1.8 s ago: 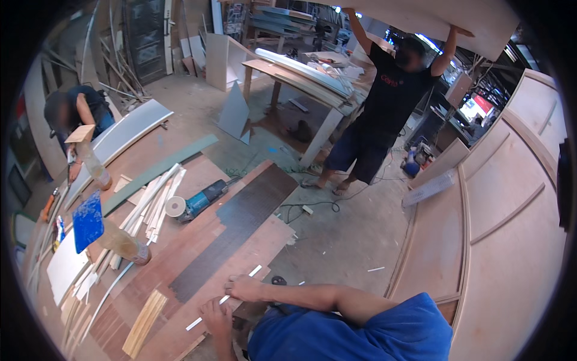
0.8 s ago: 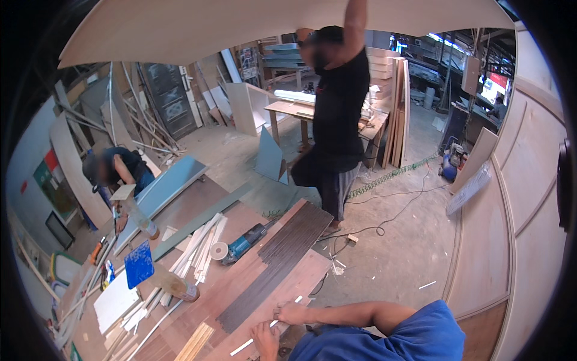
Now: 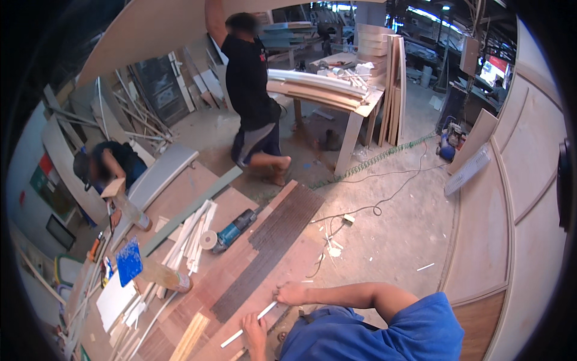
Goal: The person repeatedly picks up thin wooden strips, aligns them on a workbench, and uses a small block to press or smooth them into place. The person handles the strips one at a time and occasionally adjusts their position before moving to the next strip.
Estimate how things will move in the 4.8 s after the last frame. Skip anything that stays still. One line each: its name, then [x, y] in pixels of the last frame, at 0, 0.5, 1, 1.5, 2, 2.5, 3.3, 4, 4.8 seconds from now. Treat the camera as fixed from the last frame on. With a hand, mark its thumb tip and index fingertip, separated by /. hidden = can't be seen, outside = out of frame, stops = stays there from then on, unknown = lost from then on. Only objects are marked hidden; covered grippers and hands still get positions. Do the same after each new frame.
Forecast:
white-faced wooden strip: [252, 322] [258, 322] [263, 320] [263, 320] [262, 320] [249, 324] [225, 339] stops
small square wooden block: hidden hidden hidden hidden hidden hidden hidden [159, 302] [134, 322]
left hand: [263, 319]/[258, 315] [272, 312]/[268, 308] [285, 304]/[278, 297] [288, 301]/[285, 295] [288, 301]/[286, 295] [269, 314]/[252, 309] unknown
right hand: [281, 301]/[279, 299] [291, 296]/[284, 294] [303, 283]/[298, 276] [296, 294]/[289, 289] [295, 292]/[289, 289] [285, 295]/[277, 291] [211, 320]/[205, 313] [168, 311]/[166, 316] [139, 331]/[126, 312]

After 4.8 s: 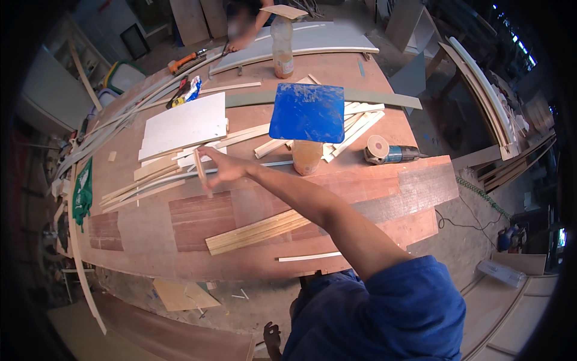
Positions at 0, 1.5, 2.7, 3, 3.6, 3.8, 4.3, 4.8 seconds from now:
white-faced wooden strip: [316, 256] [323, 252] [340, 251] [336, 253] [323, 252] [328, 249] [322, 247] [327, 244]
small square wooden block: [203, 173] [344, 260] [288, 270] [308, 266] [378, 253] [391, 247] [384, 254] [332, 263]
left hand: [275, 325]/[271, 322] [343, 238]/[320, 257] [354, 235]/[329, 261] [353, 242]/[327, 261] [328, 243]/[301, 267] [327, 243]/[301, 267] [327, 240]/[300, 265] [328, 257]/[312, 263]
right hand: [205, 189]/[197, 155] [349, 261]/[331, 232] [293, 270]/[270, 241] [315, 265]/[298, 237] [382, 254]/[363, 231] [397, 249]/[378, 227] [388, 254]/[368, 231] [337, 264]/[319, 235]

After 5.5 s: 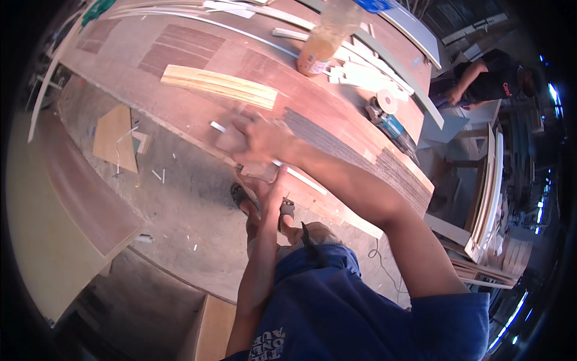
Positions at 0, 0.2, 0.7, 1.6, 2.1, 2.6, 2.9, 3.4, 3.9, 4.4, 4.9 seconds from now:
white-faced wooden strip: [273, 161] [260, 154] [266, 157] [206, 162] [193, 108] [188, 120] [184, 115] [194, 113] [220, 124] [188, 66] [192, 39]
small square wooden block: [233, 141] [313, 184] [352, 210] stops
left hand: [285, 169]/[239, 172] [278, 166]/[233, 169] [273, 160]/[228, 152] [242, 171]/[250, 159] [219, 127]/[231, 118] [207, 130]/[216, 121] [207, 125]/[213, 113] [214, 124]/[221, 114] [220, 124]/[227, 119] [214, 68]/[222, 58] [223, 59]/[234, 41]
right hand: [232, 159]/[233, 119] [305, 205]/[309, 163] [331, 221]/[338, 190] [282, 164]/[284, 165] [259, 137]/[259, 141] [244, 133]/[244, 131] [244, 130]/[245, 122] [262, 121]/[257, 121] [273, 157]/[278, 163] [282, 169]/[287, 174] [287, 194]/[291, 198]

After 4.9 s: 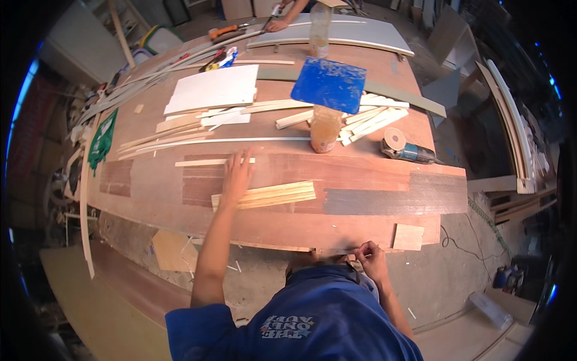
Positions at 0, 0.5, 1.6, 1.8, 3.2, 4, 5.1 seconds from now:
thin bare wooden strip: hidden [257, 189] [261, 188] [258, 185] [329, 231] stops
white edge-banding strip: hidden hidden hidden hidden hidden [433, 167] [392, 245]
left hand: [251, 169]/[251, 150] [282, 221]/[272, 199] [296, 217]/[280, 192] [296, 215]/[280, 190] [277, 256]/[264, 245] [367, 281]/[359, 270] [396, 257]/[396, 240]
right hand: [355, 250]/[359, 251] [301, 187]/[301, 186] [303, 183]/[299, 180] [301, 179]/[298, 176] [400, 209]/[403, 199] [458, 176]/[459, 176] [438, 195]/[423, 183]

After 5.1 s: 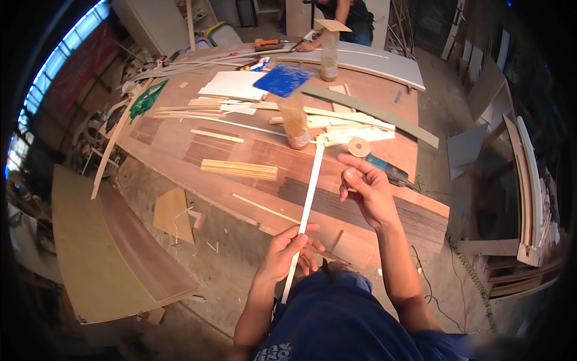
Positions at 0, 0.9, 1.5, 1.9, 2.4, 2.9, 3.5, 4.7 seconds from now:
white edge-banding strip: [304, 223] [226, 194] [283, 179] [284, 181] [258, 177] [263, 179] [269, 210] [267, 211]
left hand: [302, 234]/[314, 224] [199, 183]/[234, 173] [264, 160]/[296, 166] [267, 159]/[301, 173] [244, 160]/[269, 159] [248, 162]/[268, 158] [293, 253]/[300, 244] [240, 205]/[239, 200]
right hand: [345, 172]/[337, 163] [145, 219]/[162, 221] [343, 206]/[342, 207] [315, 224]/[317, 224] [297, 234]/[299, 234] [309, 254]/[310, 253] [258, 208]/[260, 196] [254, 209]/[255, 204]

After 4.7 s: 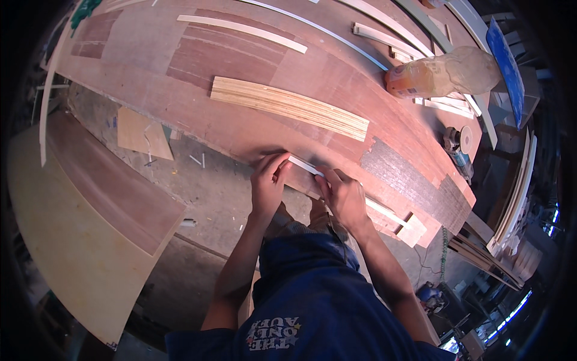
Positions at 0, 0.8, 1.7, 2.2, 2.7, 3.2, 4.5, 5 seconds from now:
left hand: [290, 163]/[288, 153] [288, 161]/[286, 153] [288, 162]/[285, 151] [288, 167]/[298, 157] [285, 166]/[296, 157] [287, 164]/[297, 157] [334, 188]/[346, 182] [341, 197]/[352, 184]

